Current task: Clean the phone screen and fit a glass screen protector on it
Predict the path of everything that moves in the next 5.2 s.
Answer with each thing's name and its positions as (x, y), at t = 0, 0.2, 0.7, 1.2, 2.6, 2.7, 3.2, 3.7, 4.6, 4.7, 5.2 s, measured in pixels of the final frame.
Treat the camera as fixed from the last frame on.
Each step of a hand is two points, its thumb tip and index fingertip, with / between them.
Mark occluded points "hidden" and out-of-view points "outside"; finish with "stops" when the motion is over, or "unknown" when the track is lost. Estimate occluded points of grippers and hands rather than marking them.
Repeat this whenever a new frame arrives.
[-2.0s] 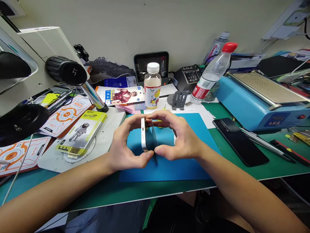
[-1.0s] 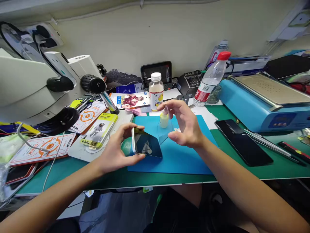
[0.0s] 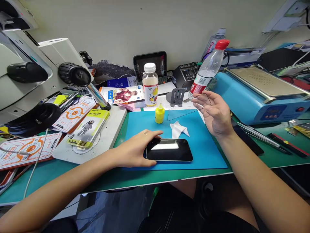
black-screen smartphone with silver edge: (169, 150) (165, 149) (162, 148) (162, 150) (161, 159) (161, 159) (161, 154) (156, 154) stops
clear glass screen protector: (188, 110) (184, 110) (181, 113) (177, 120) (160, 130) stops
white cleaning cloth: (179, 129) (179, 129) (179, 129) (179, 129) (179, 129) (179, 129) (196, 139) (181, 151) (174, 150) (171, 149) (171, 154)
left hand: (154, 162)/(163, 134) (152, 161)/(161, 137) (154, 160)/(160, 139) (152, 158)/(157, 139) (148, 169)/(148, 154) (148, 169)/(148, 154) (152, 166)/(149, 150) stops
right hand: (201, 107)/(203, 92) (196, 109)/(197, 95) (193, 118)/(192, 103) (188, 128)/(187, 110) (176, 135)/(176, 115) (179, 132)/(179, 123) (198, 141)/(200, 143) (187, 142)/(184, 147) (171, 171)/(166, 152) (165, 173)/(162, 151) (177, 167)/(175, 147)

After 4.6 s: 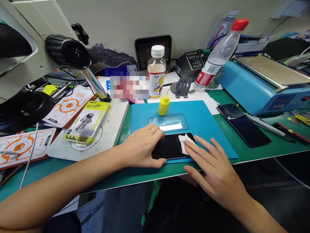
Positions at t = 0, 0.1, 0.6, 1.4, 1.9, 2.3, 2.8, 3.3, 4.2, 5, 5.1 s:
white cleaning cloth: (186, 143) (183, 143) (184, 147) (173, 146) (173, 140) (173, 154) (174, 148) (175, 144) (168, 147) (164, 150) (175, 147)
left hand: (165, 159)/(160, 143) (165, 159)/(160, 144) (166, 159)/(160, 143) (166, 159)/(161, 143) (156, 140)/(161, 134) (154, 135)/(159, 132) (170, 164)/(173, 149) (163, 142)/(164, 143) (157, 156)/(157, 159) (148, 132)/(154, 132) (149, 132)/(154, 132)
right hand: (185, 165)/(179, 145) (178, 167)/(175, 145) (191, 161)/(192, 140) (177, 157)/(171, 152) (162, 171)/(165, 143) (171, 173)/(168, 157) (179, 159)/(176, 158) (181, 147)/(176, 148) (167, 180)/(164, 157) (144, 195)/(151, 147) (155, 185)/(163, 144)

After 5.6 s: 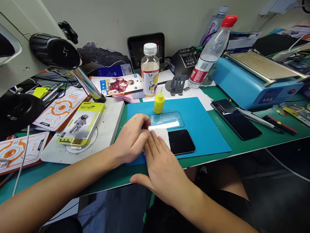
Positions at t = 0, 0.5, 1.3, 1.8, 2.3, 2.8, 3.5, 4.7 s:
white cleaning cloth: (158, 140) (185, 140) (184, 144) (162, 141) (188, 145) (160, 140) (159, 152) (179, 145)
right hand: (127, 181)/(143, 137) (169, 167)/(174, 135) (169, 179)/(173, 143) (130, 173)/(149, 135) (172, 176)/(176, 140) (128, 172)/(146, 133) (135, 202)/(144, 149) (157, 173)/(168, 139)

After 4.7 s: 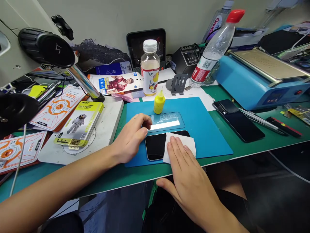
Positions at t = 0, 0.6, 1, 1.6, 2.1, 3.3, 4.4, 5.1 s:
white cleaning cloth: (180, 147) (186, 142) (190, 145) (170, 145) (165, 144) (166, 157) (155, 150) (192, 147)
left hand: (147, 126)/(151, 128) (167, 164)/(162, 135) (166, 164)/(156, 137) (162, 169)/(152, 136) (160, 168)/(153, 137) (150, 144)/(155, 133) (151, 141)/(156, 128) (156, 168)/(154, 136)
right hand: (156, 175)/(168, 141) (171, 169)/(175, 137) (171, 177)/(176, 143) (158, 177)/(155, 147) (154, 171)/(153, 145) (152, 190)/(153, 155) (132, 197)/(143, 148) (174, 172)/(183, 140)

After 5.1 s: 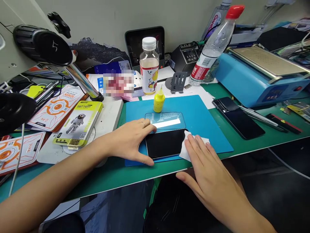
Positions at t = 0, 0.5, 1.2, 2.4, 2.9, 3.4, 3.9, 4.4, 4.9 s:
white cleaning cloth: (192, 145) (187, 138) (160, 145) (169, 138) (161, 144) (160, 145) (185, 146) (179, 134) (173, 148)
left hand: (156, 167)/(154, 134) (155, 163)/(153, 135) (154, 163)/(156, 133) (156, 126)/(153, 131) (153, 126)/(147, 132) (152, 126)/(147, 133) (152, 127)/(146, 134) (154, 124)/(146, 132) (151, 122)/(144, 130)
right hand: (174, 170)/(183, 138) (170, 161)/(180, 133) (136, 188)/(144, 144) (138, 172)/(157, 133) (135, 182)/(145, 141) (139, 185)/(144, 143) (168, 176)/(171, 143) (153, 162)/(167, 128) (155, 186)/(159, 146)

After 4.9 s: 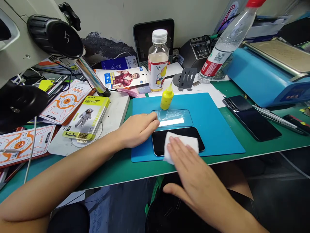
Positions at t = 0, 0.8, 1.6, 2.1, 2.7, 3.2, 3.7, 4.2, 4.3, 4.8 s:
white cleaning cloth: (181, 147) (189, 136) (161, 141) (177, 134) (171, 130) (183, 132) (192, 136) (164, 145) (180, 141) (207, 144)
left hand: (159, 120)/(152, 127) (160, 120)/(152, 127) (159, 120)/(151, 129) (160, 119)/(153, 126) (160, 115)/(151, 125) (161, 115)/(150, 125) (161, 116)/(151, 125) (157, 110)/(150, 121) (157, 111)/(151, 122) (160, 117)/(157, 122)
right hand: (162, 184)/(167, 145) (170, 160)/(177, 130) (131, 182)/(146, 138) (150, 170)/(162, 131) (147, 161)/(160, 126) (160, 164)/(170, 131) (173, 170)/(178, 136) (142, 191)/(148, 145) (160, 180)/(166, 141) (209, 158)/(200, 151)

